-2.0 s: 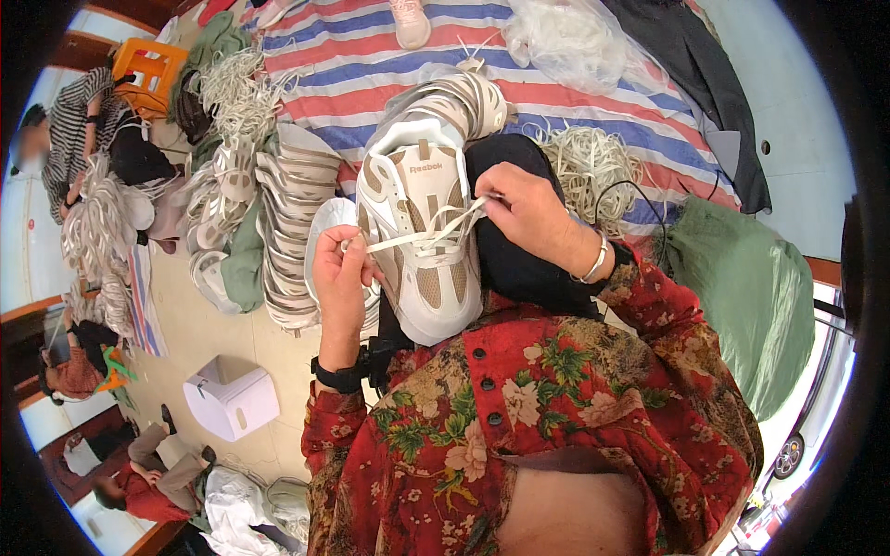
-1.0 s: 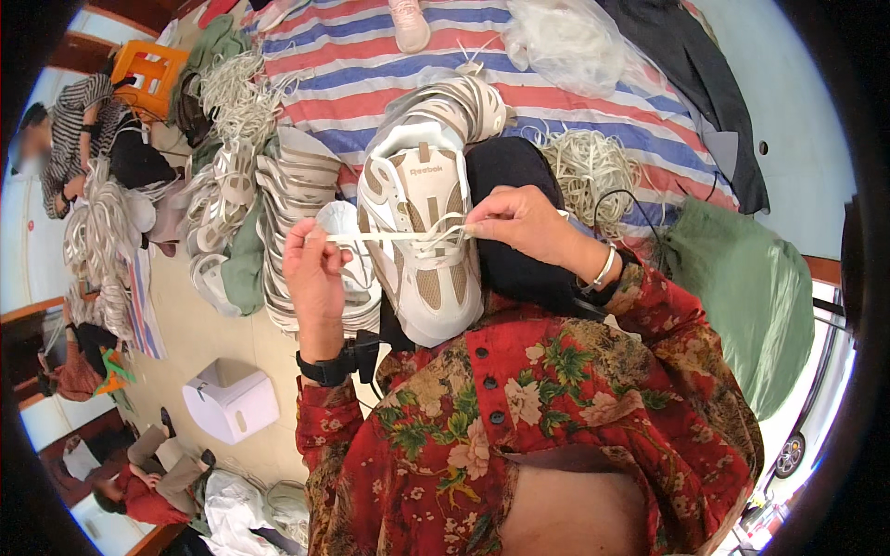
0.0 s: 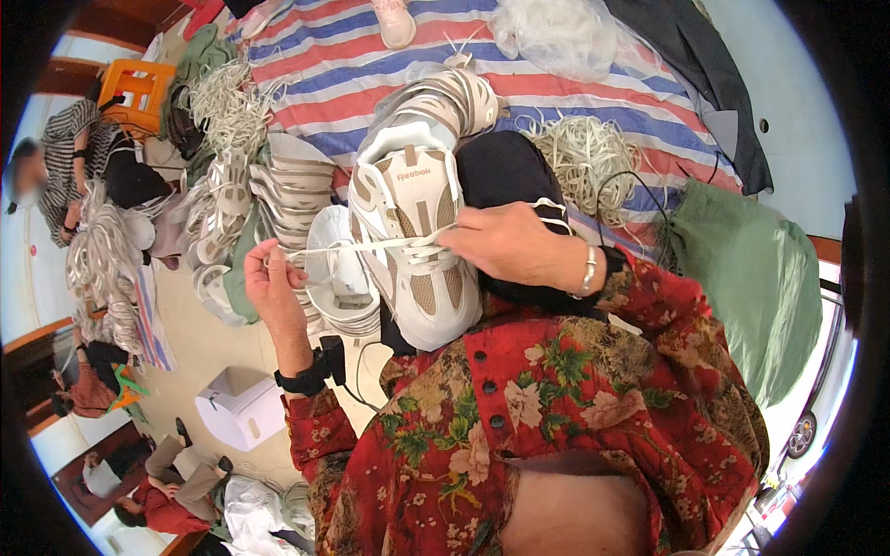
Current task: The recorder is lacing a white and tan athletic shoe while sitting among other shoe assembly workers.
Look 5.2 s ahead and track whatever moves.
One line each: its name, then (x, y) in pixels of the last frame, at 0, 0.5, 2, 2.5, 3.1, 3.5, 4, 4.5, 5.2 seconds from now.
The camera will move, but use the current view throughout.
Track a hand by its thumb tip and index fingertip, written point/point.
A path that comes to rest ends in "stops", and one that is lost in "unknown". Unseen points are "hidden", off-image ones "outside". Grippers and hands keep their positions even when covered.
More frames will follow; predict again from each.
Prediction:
white flat shoelace: (406, 243) (399, 243) (429, 243) (431, 247) (433, 244) (436, 247) (440, 240) (436, 240) (435, 249)
left hand: (275, 250)/(275, 244) (257, 249)/(256, 242) (394, 251)/(392, 262) (392, 249)/(395, 266) (392, 235)/(385, 248) (394, 238)/(394, 244) (413, 231)/(404, 235) (401, 243)/(409, 204) (425, 179)/(423, 198)
right hand: (469, 247)/(463, 240) (449, 241)/(457, 242) (475, 179)/(462, 178) (483, 252)/(486, 252) (477, 222)/(487, 221) (479, 222)/(485, 221) (481, 212)/(475, 208) (476, 223)/(464, 219) (474, 219)/(461, 217)

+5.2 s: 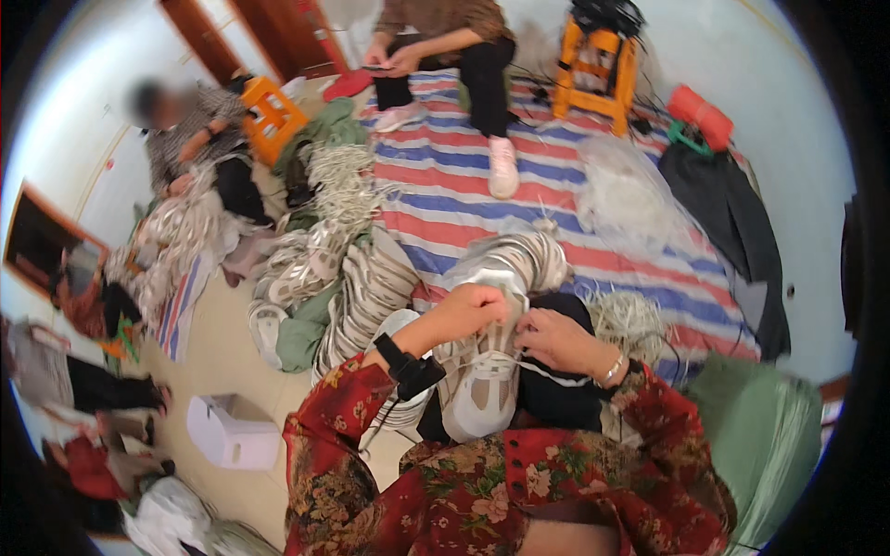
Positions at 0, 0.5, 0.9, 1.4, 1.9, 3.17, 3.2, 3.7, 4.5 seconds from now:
white flat shoelace: (494, 364) (513, 361) (510, 363) (490, 344) (481, 336) (520, 344) (520, 342) (504, 347) (493, 347)
left hand: (505, 310)/(498, 324) (505, 350)/(501, 342) (508, 349)/(498, 341) (455, 309)/(454, 318) (379, 290)/(386, 298) (504, 362)/(495, 355) (504, 363)/(494, 357) (453, 347)/(442, 334) (416, 314)/(414, 303)
right hand: (529, 351)/(520, 346) (524, 356)/(524, 347) (523, 357)/(522, 348) (509, 371)/(504, 353) (527, 338)/(517, 353) (559, 313)/(555, 325) (563, 310)/(559, 322) (662, 296)/(655, 298) (538, 367)/(538, 360)

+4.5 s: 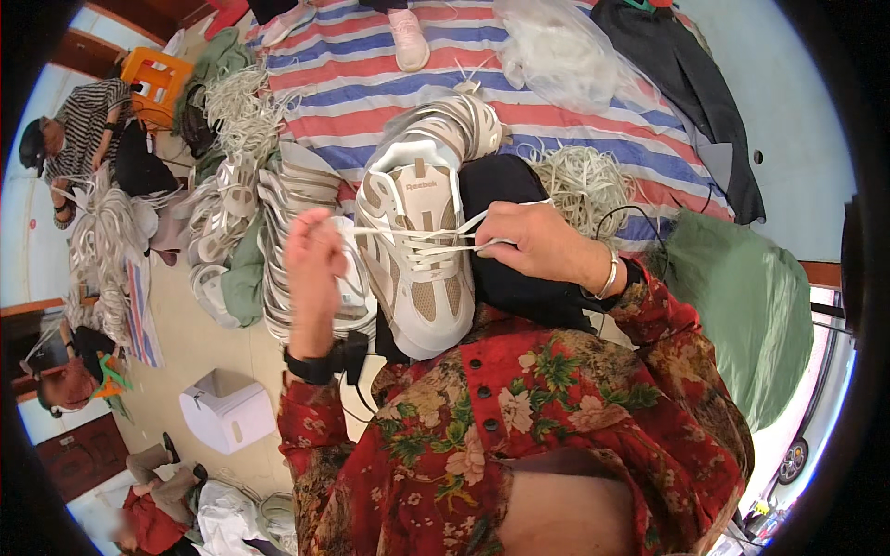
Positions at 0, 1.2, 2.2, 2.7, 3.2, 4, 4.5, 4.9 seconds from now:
white flat shoelace: (428, 240) (417, 241) (419, 243) (440, 234) (449, 243) (432, 246) stops
left hand: (329, 227)/(324, 214) (264, 240)/(264, 233) (265, 248)/(265, 242) (317, 250)/(317, 235) (385, 250)/(386, 247) (380, 240)/(385, 252) (379, 240)/(382, 252) (387, 238)/(390, 251)
right hand: (489, 253)/(487, 245) (460, 254)/(451, 243) (484, 243)/(478, 222) (628, 160)/(612, 152) (710, 219)/(705, 216) (476, 226)/(485, 225) (472, 226)/(479, 222) (472, 226)/(475, 229)

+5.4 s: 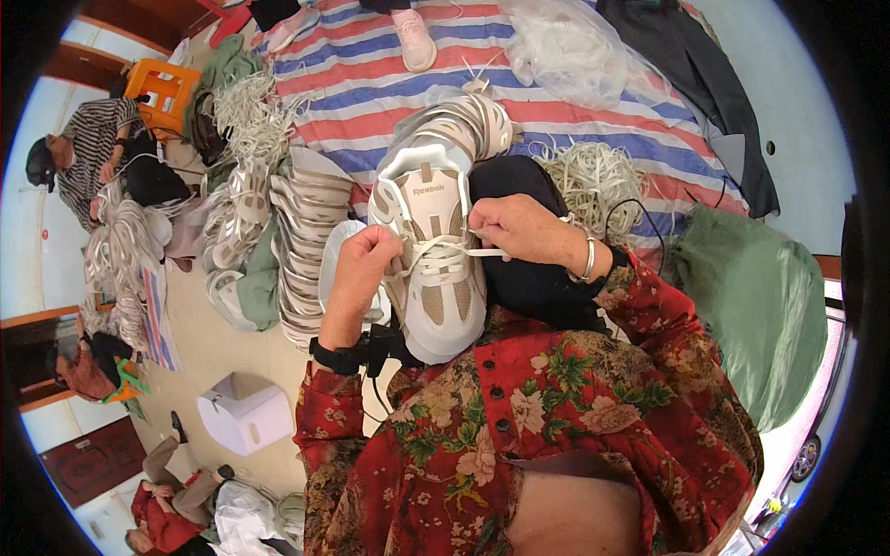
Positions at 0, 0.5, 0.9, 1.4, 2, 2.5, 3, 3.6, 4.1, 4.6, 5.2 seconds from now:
white flat shoelace: (442, 252) (443, 251) (446, 260) (451, 259) (461, 254) (467, 256) (455, 252) (446, 251) (443, 252) (445, 257) (446, 260)
left hand: (399, 239)/(397, 251) (406, 233)/(393, 247) (408, 248)/(399, 264) (420, 250)/(410, 260) (428, 242)/(414, 251) (427, 241)/(415, 249) (421, 237)/(412, 249) (406, 240)/(405, 249) (401, 240)/(397, 227) (399, 259)/(396, 239) (423, 235)/(416, 232)
right hand: (480, 229)/(481, 234) (476, 232)/(478, 232) (481, 240)/(484, 238) (488, 242)/(485, 238) (506, 232)/(499, 234) (505, 233)/(505, 233) (489, 230)/(487, 229) (477, 232)/(480, 229) (477, 229)/(465, 220) stops

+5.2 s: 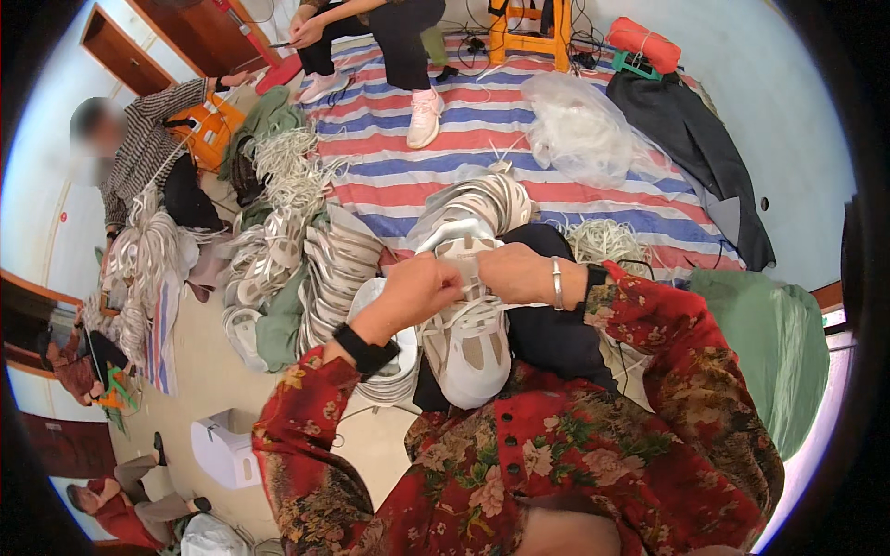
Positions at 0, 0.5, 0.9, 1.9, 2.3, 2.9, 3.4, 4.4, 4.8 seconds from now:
white flat shoelace: (474, 313) (485, 304) (478, 308) (490, 304) (491, 303) (518, 291) (529, 294) (475, 304) (471, 303)
left hand: (458, 287)/(451, 284) (457, 274)/(455, 270) (452, 277)/(452, 271) (466, 278)/(466, 268) (467, 280)/(473, 258) (494, 284)/(493, 273) (497, 296)/(497, 292) (558, 345)/(562, 339) (577, 380)/(601, 358)
right hand: (499, 286)/(494, 280) (519, 202)/(514, 214) (495, 262)/(487, 264) (506, 265)/(502, 268) (514, 257)/(507, 259) (526, 239)/(516, 241) (538, 237)/(525, 239) (500, 269)/(500, 269) (492, 283)/(492, 279)

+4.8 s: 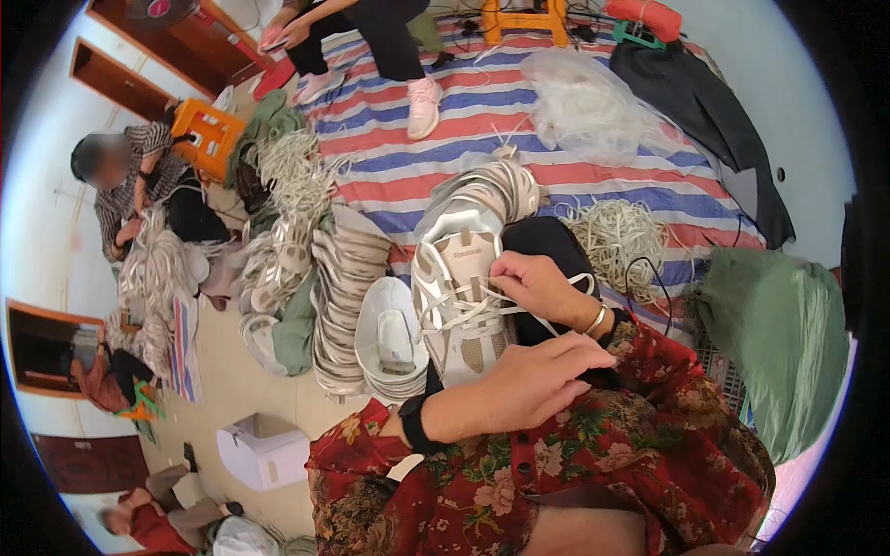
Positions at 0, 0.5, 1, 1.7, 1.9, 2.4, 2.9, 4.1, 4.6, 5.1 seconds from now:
white flat shoelace: (476, 303) (511, 308) (480, 309) (483, 312) (488, 306) (483, 309) (477, 306) stops
left hand: (583, 388)/(608, 365) (506, 298)/(515, 261) (455, 280)/(457, 248) (460, 280)/(461, 249) (463, 279)/(461, 248) (454, 279)/(457, 252) (443, 282)/(437, 240) (448, 269)/(448, 253) (450, 277)/(448, 273) (451, 284)/(446, 279)
right hand: (496, 281)/(496, 276) (492, 286)/(494, 279) (493, 286)/(495, 282) (498, 282)/(499, 280) (502, 279)/(502, 278) (496, 280)/(497, 278) (493, 282)/(496, 279) (492, 279)/(495, 277) (490, 280)/(489, 273) (478, 274)/(483, 272)

